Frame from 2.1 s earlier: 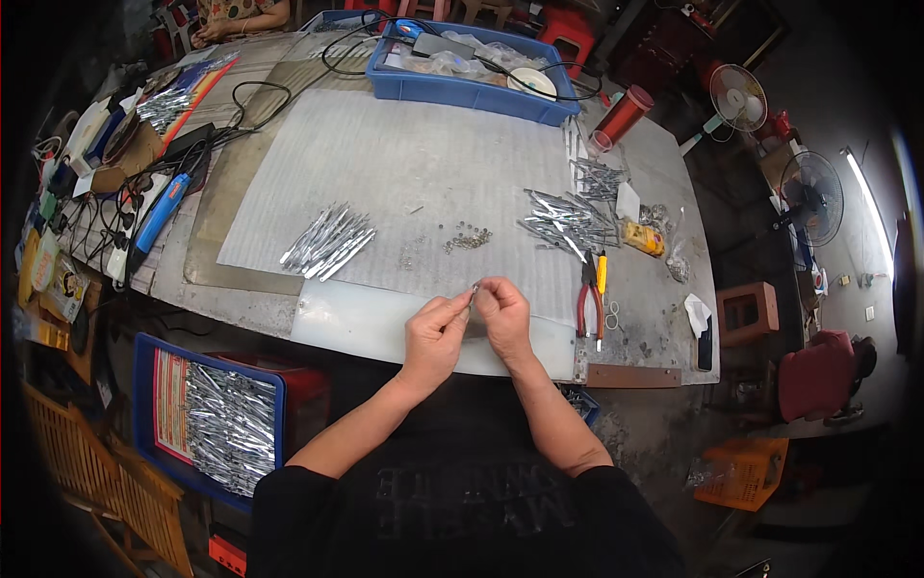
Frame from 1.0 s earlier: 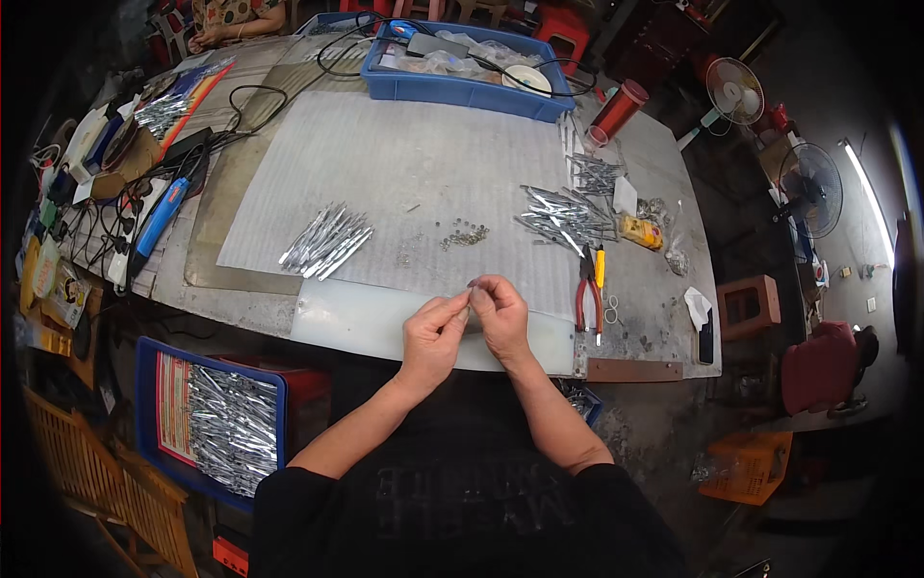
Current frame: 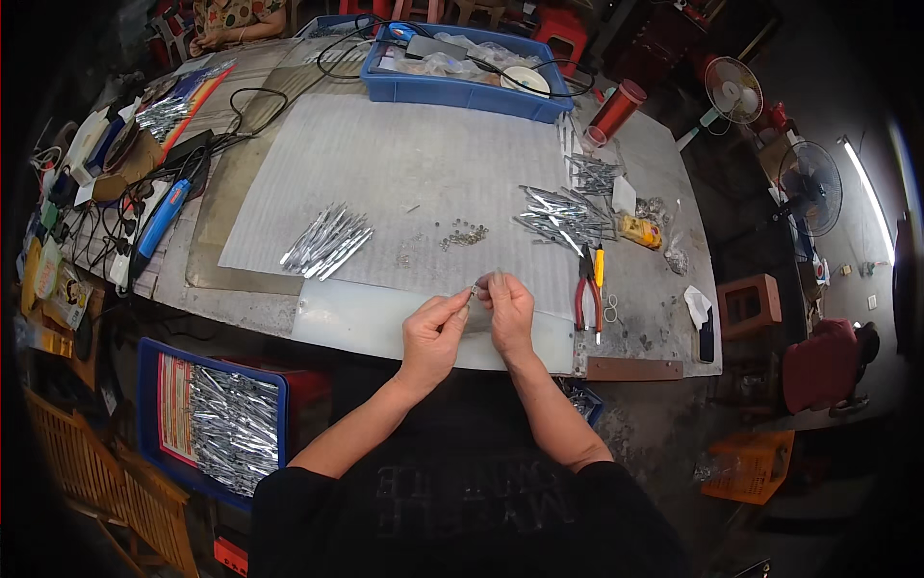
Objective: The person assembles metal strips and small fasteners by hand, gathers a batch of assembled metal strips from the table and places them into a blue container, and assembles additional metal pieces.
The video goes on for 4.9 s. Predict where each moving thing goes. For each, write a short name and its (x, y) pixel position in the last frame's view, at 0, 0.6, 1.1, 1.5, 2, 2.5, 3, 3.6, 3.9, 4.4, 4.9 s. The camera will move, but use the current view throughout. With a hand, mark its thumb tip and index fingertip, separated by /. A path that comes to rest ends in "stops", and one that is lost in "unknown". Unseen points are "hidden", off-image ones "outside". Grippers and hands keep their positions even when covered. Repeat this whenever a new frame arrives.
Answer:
thin silver metal strip: (474, 290) (473, 291) (476, 296) (476, 298) (479, 304) (480, 304) (482, 304) (489, 305) (456, 318) (465, 330) (481, 330)
left hand: (465, 309)/(470, 291) (465, 307)/(470, 289) (470, 308)/(475, 289) (470, 311)/(475, 292) (472, 315)/(478, 297) (475, 316)/(480, 298) (476, 317)/(480, 300) (480, 316)/(489, 300) (444, 329)/(454, 316) (436, 342)/(455, 328) (454, 344)/(473, 332)
right hand: (479, 282)/(478, 283) (476, 291)/(481, 290) (483, 288)/(475, 294) (481, 290)/(475, 297) (487, 295)/(478, 303) (486, 296)/(479, 303) (486, 300)/(486, 302) (496, 300)/(492, 303) (518, 305)/(517, 309) stops

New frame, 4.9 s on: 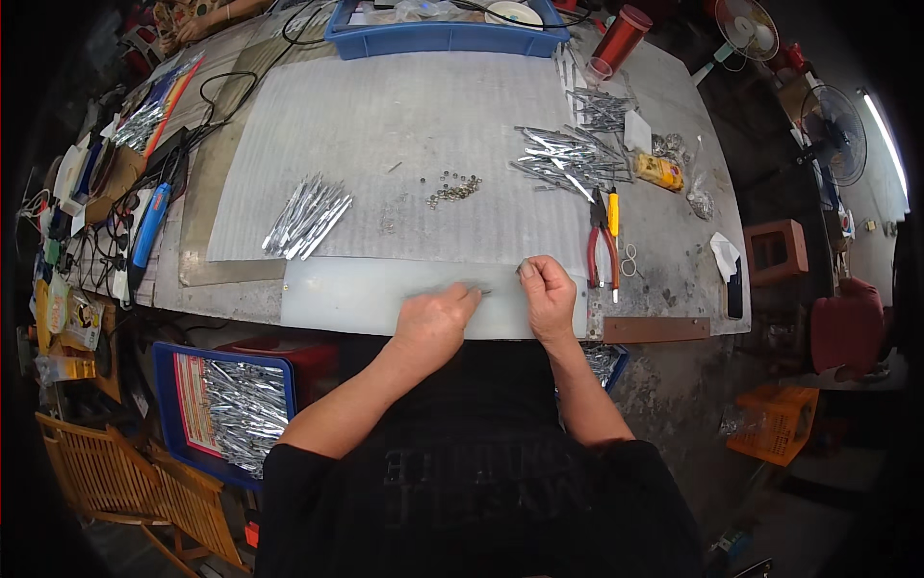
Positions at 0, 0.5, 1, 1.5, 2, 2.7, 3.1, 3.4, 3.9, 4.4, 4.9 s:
thin silver metal strip: (482, 293) (472, 293) (448, 295) (424, 295) (308, 193) hidden hidden hidden hidden hidden hidden
left hand: (454, 311)/(474, 295) (442, 309)/(458, 295) (421, 318)/(437, 301) (402, 306)/(413, 291) (313, 215)/(315, 210) (393, 193)/(392, 187) (477, 177)/(483, 157) (539, 183)/(554, 148) (571, 175)/(579, 127) (596, 135)/(598, 95) (599, 132)/(600, 99)
right hand: (522, 264)/(522, 268) (518, 262)/(519, 268) (519, 263)/(520, 269) (522, 263)/(521, 270) (525, 263)/(525, 271) (512, 267)/(514, 270) (502, 270)/(506, 274) (495, 276)/(499, 277) (491, 281)/(496, 282) (490, 289)/(498, 288) (488, 295)/(495, 292)

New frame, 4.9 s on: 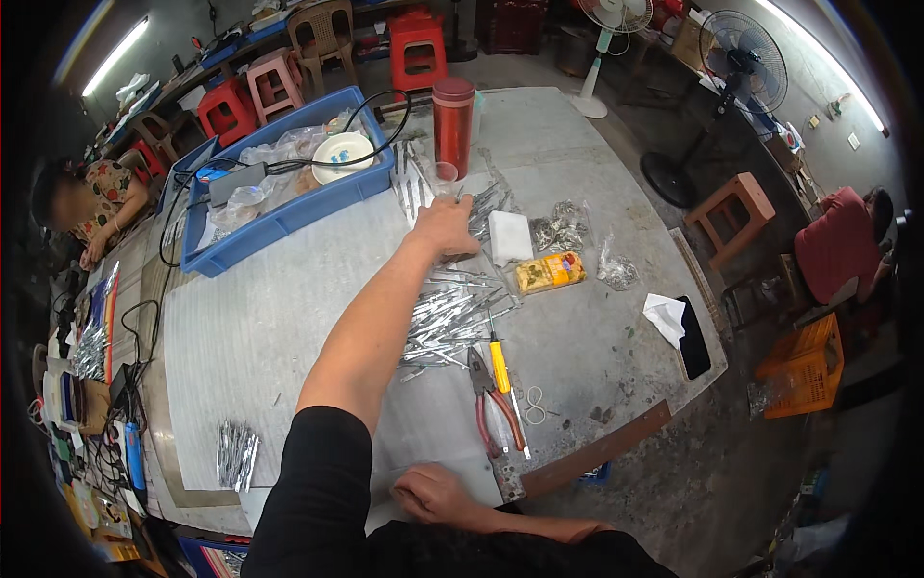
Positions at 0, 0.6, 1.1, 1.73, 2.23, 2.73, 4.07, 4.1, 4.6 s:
large bunch of silver metal strips: (478, 212) (490, 211) (487, 202) (351, 258) (278, 341) (278, 356) (268, 372) stops
left hand: (474, 247)/(466, 202) (475, 223)/(472, 207) (468, 221)/(468, 206) (337, 287)/(335, 267) (272, 366)/(270, 349) (269, 378)/(267, 359) (504, 208)/(500, 205) stops

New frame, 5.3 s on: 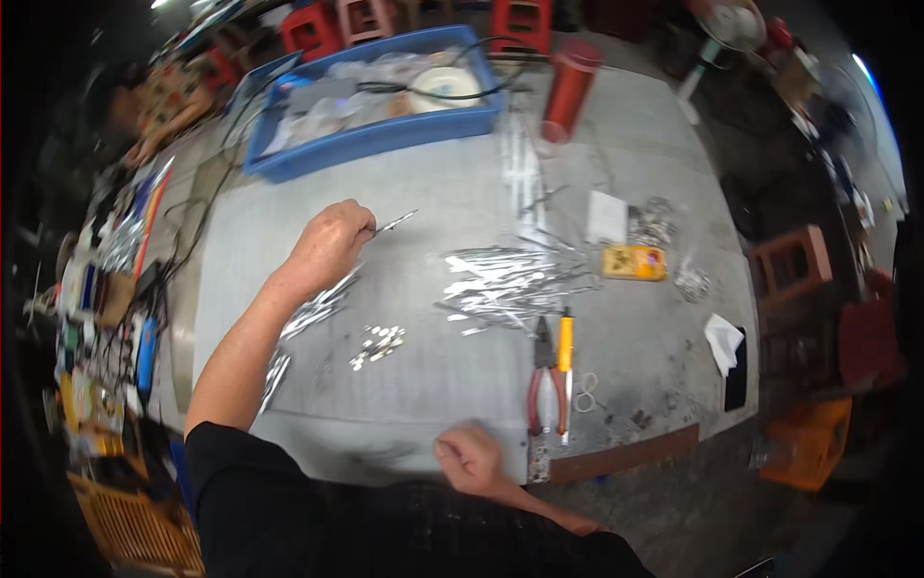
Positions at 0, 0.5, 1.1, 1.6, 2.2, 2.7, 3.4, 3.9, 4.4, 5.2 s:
thin silver metal strip: (391, 224) (314, 274) hidden hidden hidden hidden hidden hidden hidden hidden
small bunch of silver metal strips: hidden hidden hidden hidden hidden hidden hidden (537, 203) (537, 203) (561, 226)
left hand: (367, 232)/(365, 229) (299, 296)/(300, 291) (583, 177)/(583, 175) (580, 176)/(581, 176) (588, 171)/(585, 168) (590, 170)/(591, 166) (548, 174)/(544, 172) (346, 299)/(346, 295) (474, 225)/(472, 219) (536, 221)/(550, 217)
right hand: (438, 443)/(442, 442) (441, 439)/(445, 438) (423, 450)/(428, 445) (421, 450)/(426, 445) (418, 450)/(424, 447) (419, 447)/(425, 444) (426, 452)/(433, 447) (441, 436)/(444, 437) (433, 440)/(437, 439) (429, 443)/(435, 440)

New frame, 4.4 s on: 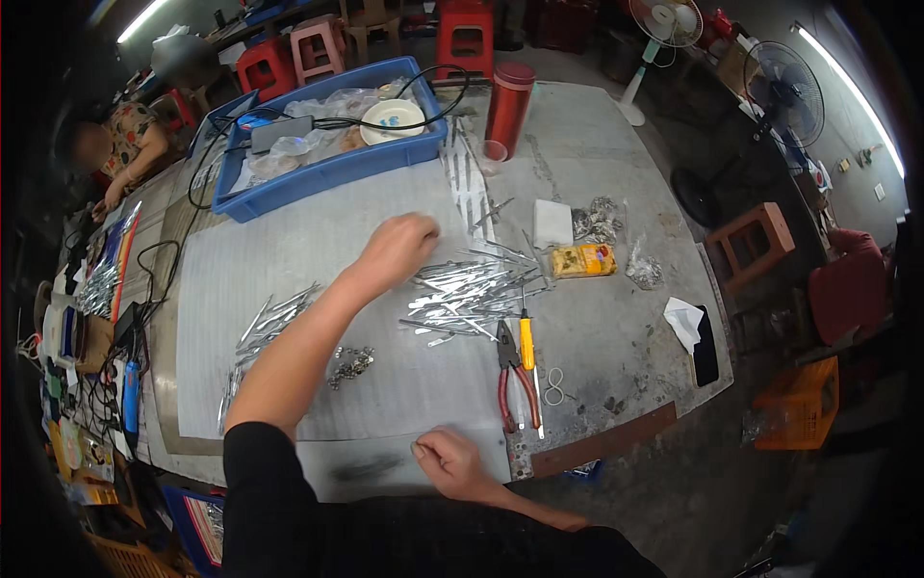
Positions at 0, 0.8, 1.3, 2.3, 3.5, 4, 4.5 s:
small bunch of silver metal strips: (491, 215) (515, 233) (515, 248) (555, 249) (475, 247) (265, 315) (280, 306)
left hand: (434, 240)/(431, 235) (491, 231)/(505, 226) (487, 251)/(496, 240) (542, 264)/(530, 256) (468, 271)/(464, 271) (264, 335)/(265, 322) (275, 313)/(282, 305)
right hand: (417, 448)/(421, 446) (413, 450)/(418, 447) (412, 448)/(417, 445) (411, 450)/(416, 447) (418, 444)/(424, 443) (431, 433)/(435, 433) (441, 419)/(445, 421)

